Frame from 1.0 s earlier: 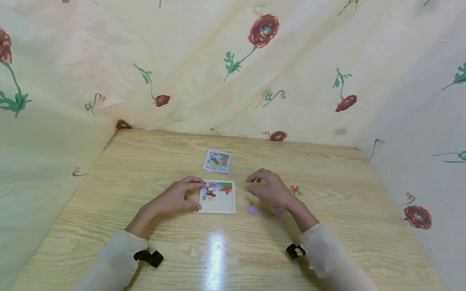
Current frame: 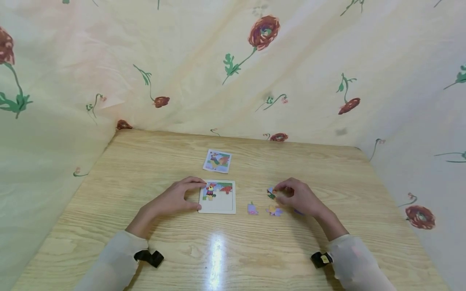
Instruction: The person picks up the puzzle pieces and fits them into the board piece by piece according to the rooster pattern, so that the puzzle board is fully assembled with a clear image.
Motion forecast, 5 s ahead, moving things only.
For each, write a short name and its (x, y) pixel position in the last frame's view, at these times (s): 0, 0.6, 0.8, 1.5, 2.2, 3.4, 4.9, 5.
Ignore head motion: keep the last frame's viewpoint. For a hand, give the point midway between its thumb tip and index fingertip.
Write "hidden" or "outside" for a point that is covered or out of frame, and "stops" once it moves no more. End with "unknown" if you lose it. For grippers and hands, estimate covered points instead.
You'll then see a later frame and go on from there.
green and blue rooster body puzzle piece: (272, 193) (270, 195) (267, 193) (234, 193) (217, 195) stops
right hand: (283, 195) (281, 198) (278, 196) (246, 195) (229, 197) stops

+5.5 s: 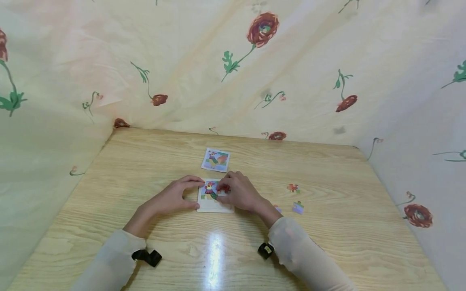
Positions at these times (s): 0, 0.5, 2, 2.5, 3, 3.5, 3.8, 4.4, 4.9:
red-orange rooster tail puzzle piece: (293, 188) (293, 188) (293, 188) (294, 188) (293, 188) (274, 187) (259, 188) (230, 193) (223, 196)
right hand: (224, 196) (225, 195) (307, 185) (306, 188) (305, 189) (286, 188) (271, 190) (241, 196) (235, 196)

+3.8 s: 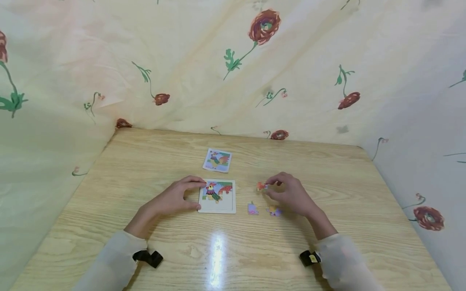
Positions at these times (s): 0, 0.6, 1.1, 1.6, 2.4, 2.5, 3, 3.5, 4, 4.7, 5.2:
red-orange rooster tail puzzle piece: (261, 187) (232, 193) (226, 195) (227, 195) (229, 192) stops
right hand: (273, 189) (244, 195) (237, 196) (238, 197) (233, 192) (233, 192) (237, 192) (251, 189) (267, 199) (266, 207) (262, 205)

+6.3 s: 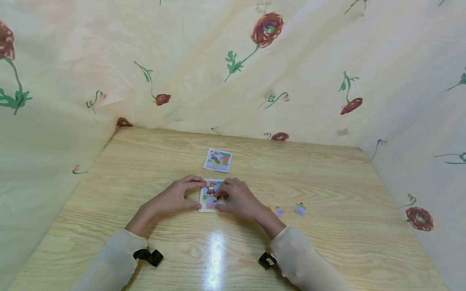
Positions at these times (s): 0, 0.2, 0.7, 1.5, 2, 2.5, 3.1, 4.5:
right hand: (222, 203) (220, 204) (218, 205) (213, 205) (214, 205) (214, 205) (262, 205) (285, 215)

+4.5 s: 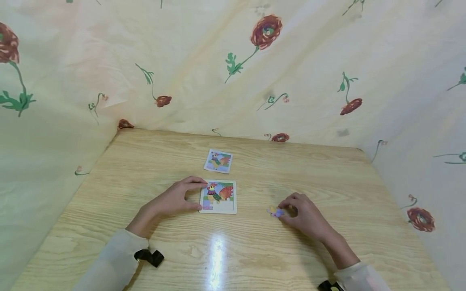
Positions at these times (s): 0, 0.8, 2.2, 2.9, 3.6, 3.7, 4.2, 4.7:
yellow and purple rooster feet puzzle piece: (276, 212) (254, 205) (215, 206) stops
right hand: (286, 215) (263, 208) (225, 207) (228, 207) (223, 206) (223, 206) (225, 207) (245, 194)

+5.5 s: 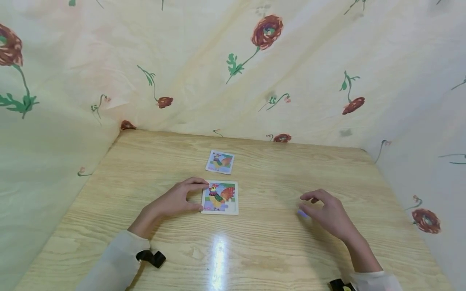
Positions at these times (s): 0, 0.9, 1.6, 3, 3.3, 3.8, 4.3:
lavender corner puzzle piece with green tab: (303, 213) (303, 211) (280, 203) (232, 205) stops
right hand: (308, 203) (312, 213) (292, 205) (242, 206) (241, 207) stops

